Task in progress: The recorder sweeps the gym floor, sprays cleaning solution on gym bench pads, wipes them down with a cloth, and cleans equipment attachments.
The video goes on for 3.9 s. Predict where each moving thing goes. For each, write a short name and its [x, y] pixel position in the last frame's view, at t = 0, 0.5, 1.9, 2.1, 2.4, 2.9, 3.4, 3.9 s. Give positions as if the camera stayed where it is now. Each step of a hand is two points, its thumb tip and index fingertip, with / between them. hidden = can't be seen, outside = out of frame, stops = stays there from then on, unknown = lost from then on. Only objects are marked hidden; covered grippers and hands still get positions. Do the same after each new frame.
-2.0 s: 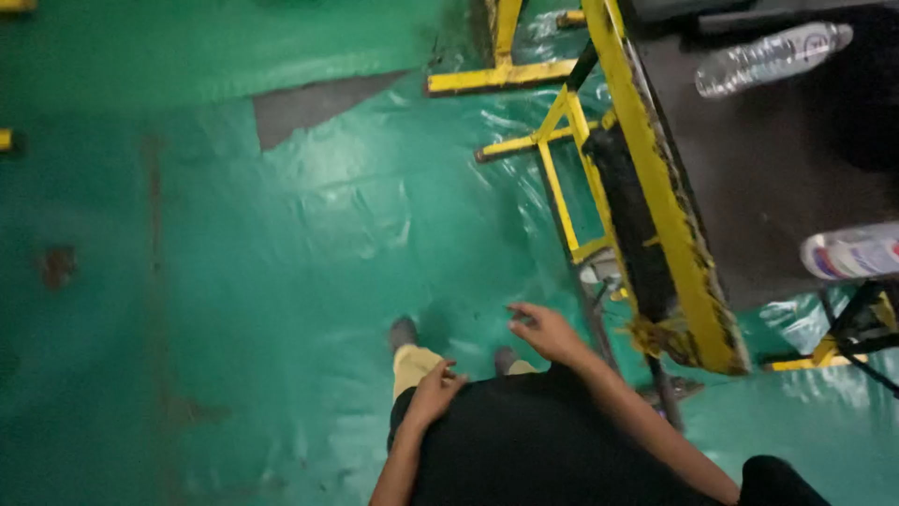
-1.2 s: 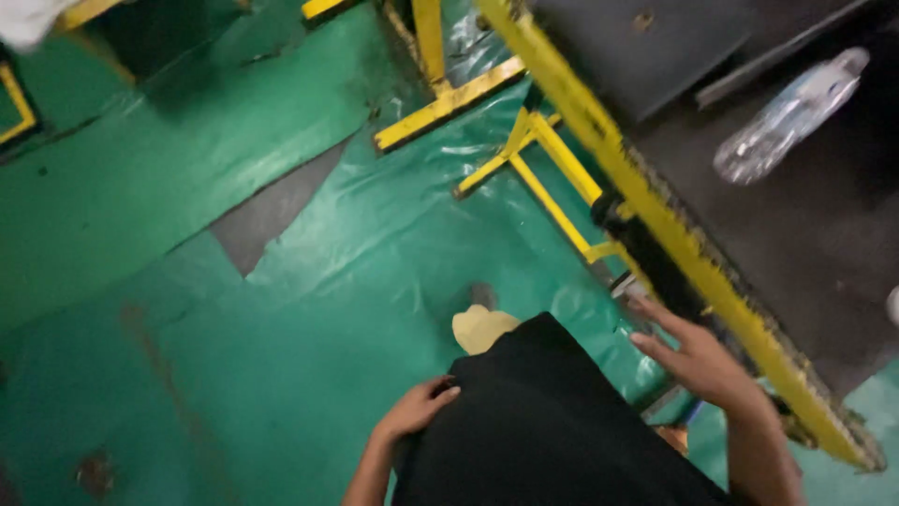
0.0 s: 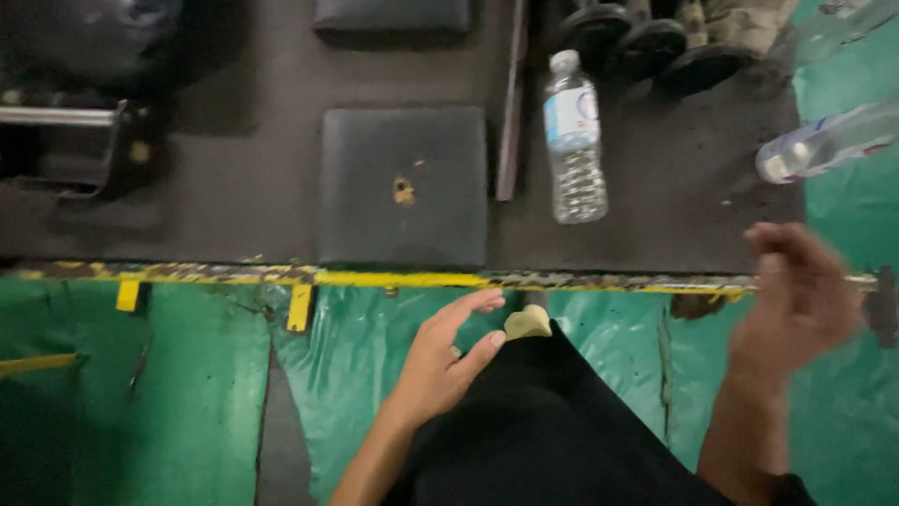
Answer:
beige cleaning cloth: [744, 24] [744, 24] hidden [681, 256] [385, 227] [409, 222] stops
large black leather seat pad: [91, 35] [91, 35] [91, 35] [91, 35] [91, 35] [91, 35] [91, 35] [59, 23]
left hand: [501, 338]/[497, 294] [653, 256]/[650, 222] [634, 303]/[631, 260] [552, 339]/[547, 295] [456, 367]/[449, 329] [387, 355]/[378, 323] [179, 292]/[146, 267] [159, 212]/[126, 175]
right hand: [768, 252]/[777, 234] outside unknown

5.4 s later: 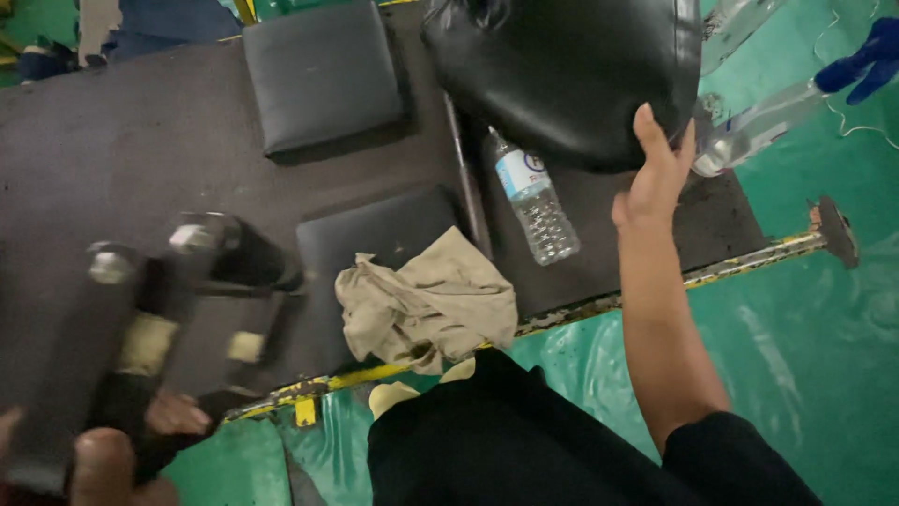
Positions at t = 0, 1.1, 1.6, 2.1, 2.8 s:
large black leather seat pad: [565, 73] [608, 78] stops
bunch of metal cable handles: [155, 344] [602, 329] [715, 282] [707, 235] [728, 228]
left hand: [87, 432]/[119, 417] [567, 358]/[555, 362] [644, 239]/[646, 256] [643, 228]/[597, 209] [636, 236]/[615, 203]
right hand: [643, 113]/[662, 91] [626, 407]/[610, 285] [739, 295]/[732, 242] [728, 260]/[728, 206] [729, 227]/[738, 191]

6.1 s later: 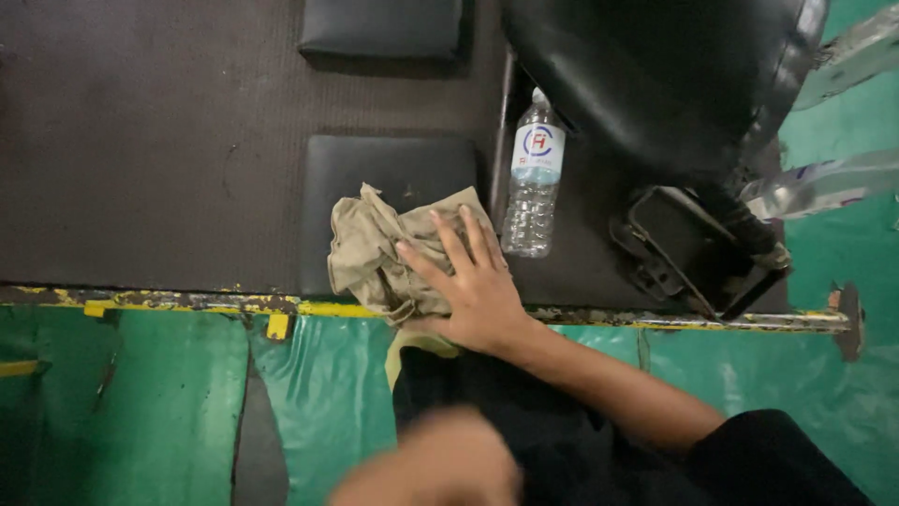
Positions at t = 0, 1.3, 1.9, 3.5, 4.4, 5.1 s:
beige cleaning cloth: [400, 253] [756, 409] [812, 345] [321, 298] [319, 208] [319, 208]
clear spray bottle with blue trigger: [832, 184] [832, 184] [852, 166] [271, 340] [71, 333] [53, 347]
right hand: [412, 320]/[405, 246] [708, 368]/[769, 334] [790, 317]/[856, 286] [596, 332]/[578, 237] [84, 206]/[72, 137] outside

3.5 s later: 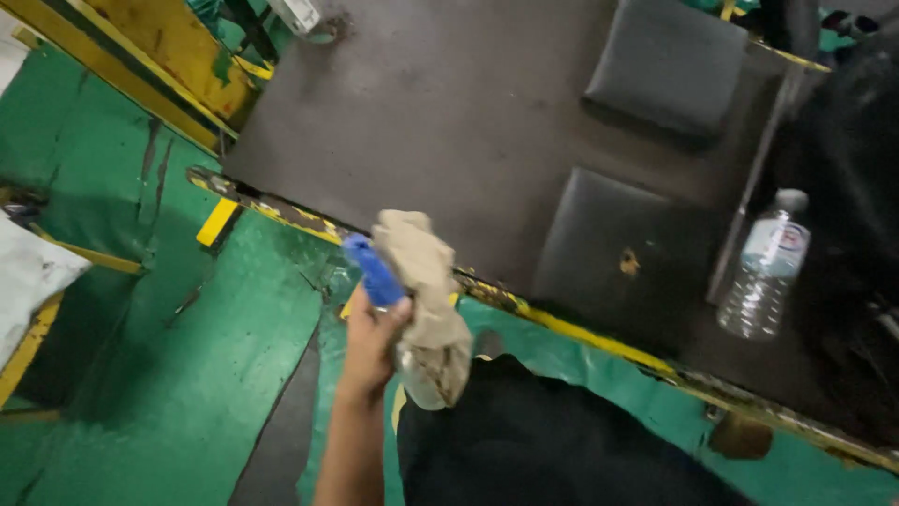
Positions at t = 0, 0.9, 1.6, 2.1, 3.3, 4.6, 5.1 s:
beige cleaning cloth: [426, 295] [440, 211] [440, 211] [440, 211] [440, 211] [366, 212] [430, 79]
clear spray bottle with blue trigger: [398, 320] [228, 243] [201, 249] [186, 241] [481, 320] [451, 156] [451, 156]
left hand: [408, 309]/[397, 270] [246, 224]/[269, 201] [219, 233]/[233, 207] [190, 217]/[228, 203] [430, 224]/[418, 207] [233, 123]/[240, 124] outside
right hand: [808, 442]/[802, 341] [312, 145]/[332, 85] [253, 28]/outside [243, 25]/outside [459, 326]/[489, 279] [368, 232]/[401, 188] [426, 5]/outside

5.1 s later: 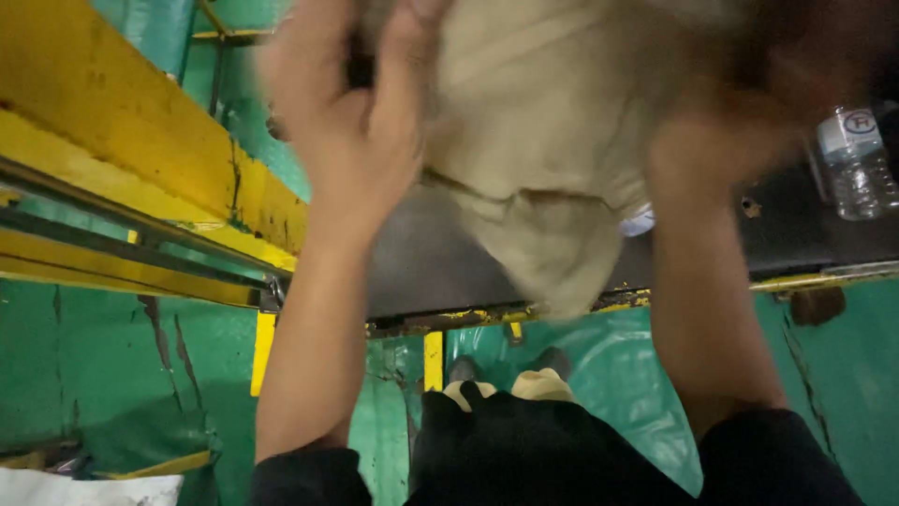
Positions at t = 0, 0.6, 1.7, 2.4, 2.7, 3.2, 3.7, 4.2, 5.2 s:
beige cleaning cloth: [541, 134] [539, 250] [653, 416] [602, 446] [593, 435] [577, 445] [561, 441] [574, 458] [610, 459]
left hand: [419, 30]/[413, 28] [512, 363]/[528, 307] [555, 445]/[562, 426] [542, 488]/[526, 470] outside outside outside outside outside
right hand: [645, 62]/[683, 28] [573, 380]/[566, 362] outside outside outside outside outside outside outside

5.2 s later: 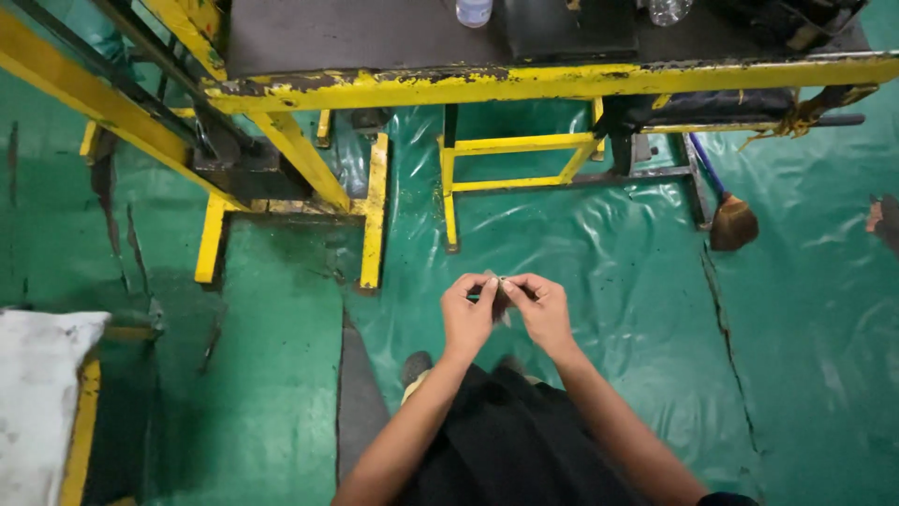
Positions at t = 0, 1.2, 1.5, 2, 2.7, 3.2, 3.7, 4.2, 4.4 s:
beige cleaning cloth: [500, 298] [477, 240] [455, 285] [477, 213] [503, 227] [456, 315] [391, 287] [410, 304] [446, 297]
left hand: [492, 281]/[491, 284] [360, 240]/[370, 215] [360, 284]/[360, 284] [377, 286]/[388, 261] [374, 260]/[377, 241] [352, 258]/[352, 255] [374, 271]/[392, 258] [402, 282]/[408, 258] [397, 303]/[409, 267]
right hand: [507, 286]/[501, 285] [526, 315]/[519, 304] [537, 329]/[542, 324] [552, 324]/[551, 319] [582, 312]/[588, 302] [536, 309]/[540, 301] [421, 284]/[422, 275] [442, 312]/[443, 301] [515, 306]/[513, 273]

